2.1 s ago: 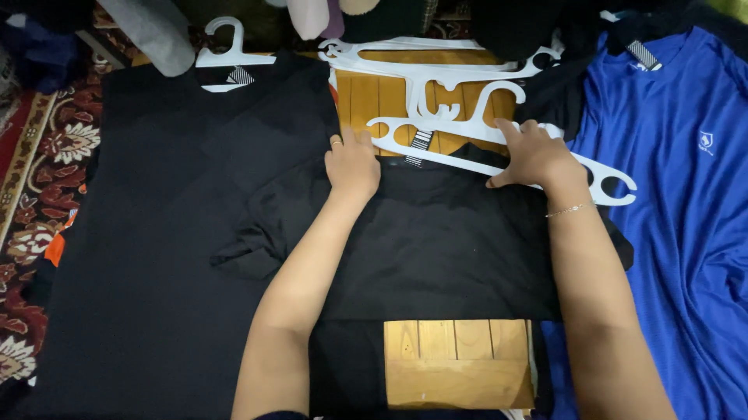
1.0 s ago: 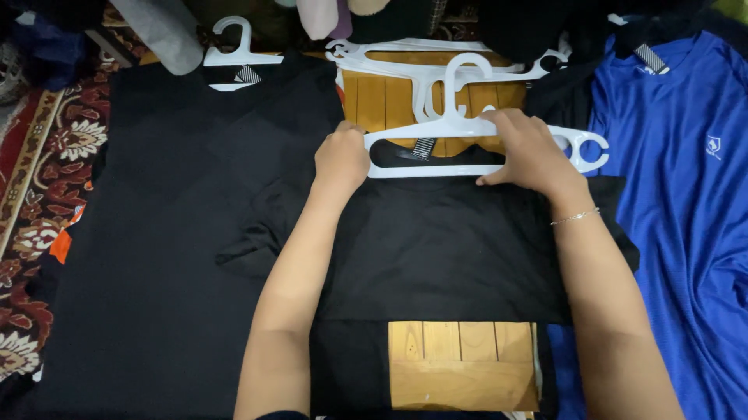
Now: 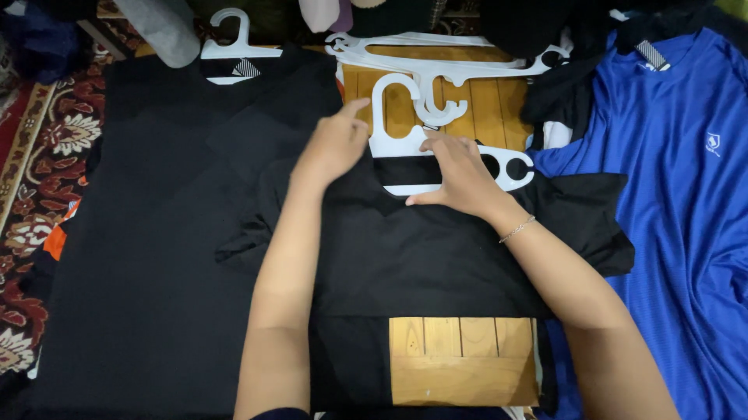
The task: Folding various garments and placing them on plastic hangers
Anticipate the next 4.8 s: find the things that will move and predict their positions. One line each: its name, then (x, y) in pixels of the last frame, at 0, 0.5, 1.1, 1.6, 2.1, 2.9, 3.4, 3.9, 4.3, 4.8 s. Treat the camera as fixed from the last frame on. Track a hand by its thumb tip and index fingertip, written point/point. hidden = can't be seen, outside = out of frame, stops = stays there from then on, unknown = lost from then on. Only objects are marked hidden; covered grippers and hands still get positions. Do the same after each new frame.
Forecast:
white plastic hanger: (400, 152) (380, 131) (374, 124) (382, 134) (392, 148) (414, 149) (399, 145) (400, 148) (409, 148) (400, 144)
black T-shirt: (421, 245) (416, 238) (419, 236) (429, 237) stops
left hand: (362, 129)/(370, 104) (355, 152)/(343, 154) (345, 146)/(339, 151) (349, 155)/(337, 163) (353, 163)/(328, 170) (378, 155)/(362, 171) (365, 150)/(352, 172) (365, 154)/(351, 174) (368, 153)/(359, 167) (362, 144)/(361, 156)
right hand: (410, 204)/(422, 151) (416, 175)/(422, 166) (427, 185)/(436, 194) (505, 169)/(510, 160) (512, 160)/(511, 151) (463, 159)/(459, 159) (525, 140)/(517, 132) (523, 132)/(520, 134) (503, 137)/(499, 133) (471, 188)/(472, 127)

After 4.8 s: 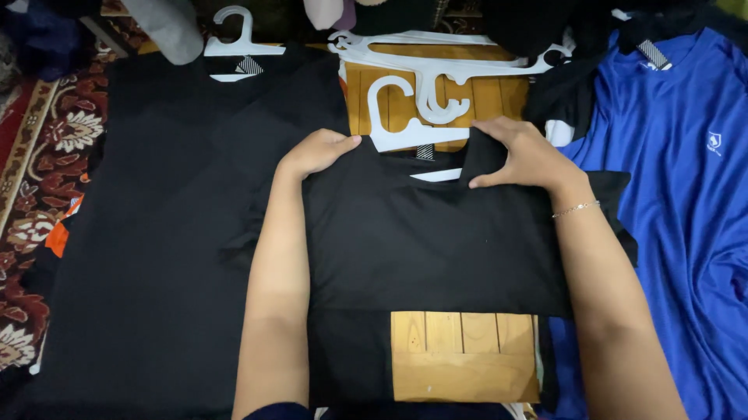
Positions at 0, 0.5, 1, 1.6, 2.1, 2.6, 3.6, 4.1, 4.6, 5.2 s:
white plastic hanger: (400, 141) (397, 131) (323, 126) (232, 34) (233, 24) (243, 44) stops
black T-shirt: (432, 236) (418, 235) (331, 224) (246, 135) (246, 125) (246, 131) (205, 142) (213, 136) (206, 156) (187, 193)
left hand: (362, 141)/(361, 153) (280, 137)/(285, 150) (150, 176)/(189, 166) (145, 158)/(216, 143) (161, 152)/(195, 141) (166, 156)/(165, 144) (104, 180)/(45, 181) (174, 194)/(145, 175) (30, 208)/(4, 195) (46, 247)/(13, 226)
right hand: (470, 186)/(472, 125) (459, 185)/(460, 129) (380, 183)/(372, 128) (265, 81)/(272, 36) (254, 60)/(264, 18) (268, 72)/(272, 42) (342, 120)/(332, 112) (279, 194)/(284, 177) (316, 134)/(310, 149) (274, 222)/(265, 196)

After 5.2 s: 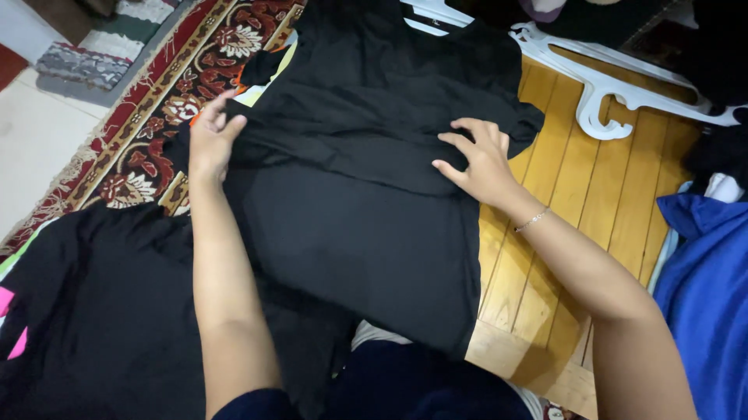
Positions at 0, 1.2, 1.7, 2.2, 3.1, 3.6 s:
black T-shirt: (380, 111) (347, 190) (358, 183) (360, 160) (366, 150) (367, 140)
left hand: (244, 116)/(232, 90) (137, 184)/(121, 175) (148, 174)/(141, 167) (401, 116)/(408, 93) (441, 103)/(444, 87) (430, 84)/(410, 61)
right hand: (437, 164)/(441, 139) (351, 354)/(337, 341) (362, 302)/(345, 290) (516, 119)/(530, 97) (546, 125)/(547, 120) (450, 122)/(434, 106)

